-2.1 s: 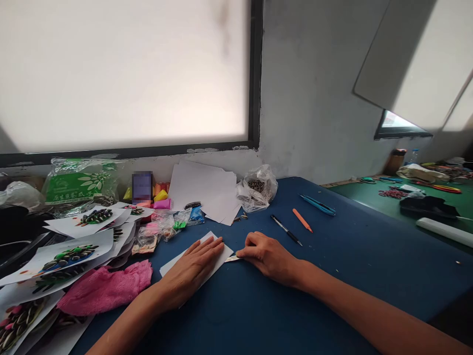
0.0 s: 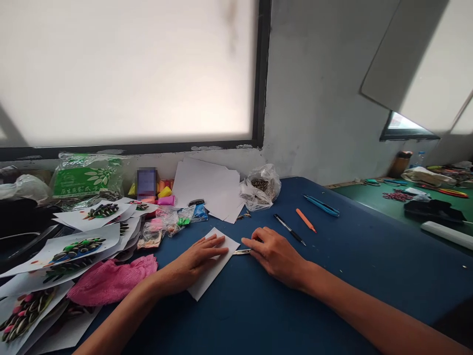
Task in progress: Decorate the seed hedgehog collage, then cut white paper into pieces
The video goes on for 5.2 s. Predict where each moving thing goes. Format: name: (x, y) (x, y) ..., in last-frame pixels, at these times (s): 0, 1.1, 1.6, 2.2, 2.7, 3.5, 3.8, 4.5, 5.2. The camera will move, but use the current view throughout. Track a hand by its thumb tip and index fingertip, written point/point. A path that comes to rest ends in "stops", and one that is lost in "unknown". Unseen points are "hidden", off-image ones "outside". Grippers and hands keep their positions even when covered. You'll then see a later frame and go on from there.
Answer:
small silver knife: (243, 252) (244, 251) (243, 253) (243, 254) (240, 255) (240, 258) (239, 257) (237, 260) (235, 263)
left hand: (216, 258)/(230, 250) (211, 258)/(230, 249) (217, 266)/(229, 249) (219, 270)/(229, 249) (217, 265)/(228, 249) (217, 265)/(230, 252) unknown
right hand: (250, 251)/(240, 246) (250, 252)/(246, 252) (253, 249)/(246, 252) (253, 252)/(242, 255) (253, 254)/(241, 257) (252, 255)/(241, 258) (251, 256)/(238, 258) (249, 258)/(237, 261) (248, 261)/(236, 264)

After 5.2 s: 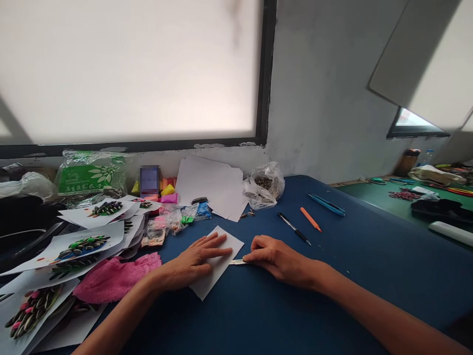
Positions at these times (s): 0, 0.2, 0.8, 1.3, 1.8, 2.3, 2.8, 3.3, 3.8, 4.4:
small silver knife: (239, 262) (239, 262) (237, 266) (236, 267) (234, 269) (232, 272) (230, 276) (234, 266) (235, 263) (238, 266)
right hand: (253, 261)/(240, 263) (252, 261)/(240, 264) (252, 264)/(239, 267) (250, 265)/(237, 268) (247, 266)/(235, 270) (246, 270)/(234, 275) (245, 273)/(231, 277) (246, 266)/(234, 268) (247, 262)/(236, 264) (251, 264)/(239, 265)

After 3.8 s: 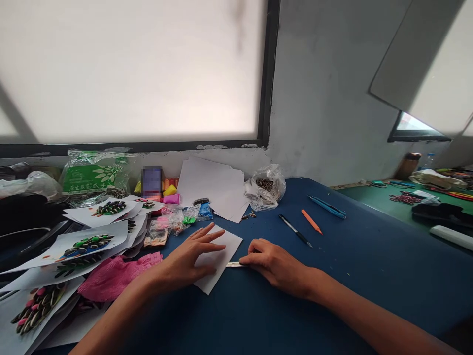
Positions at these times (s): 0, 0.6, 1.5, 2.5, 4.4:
small silver knife: (236, 264) (239, 267) (234, 274) (231, 281) (259, 233)
right hand: (248, 263)/(237, 265) (252, 265)/(240, 266) (249, 273)/(236, 277) (244, 277)/(232, 284) (265, 238)/(256, 240)

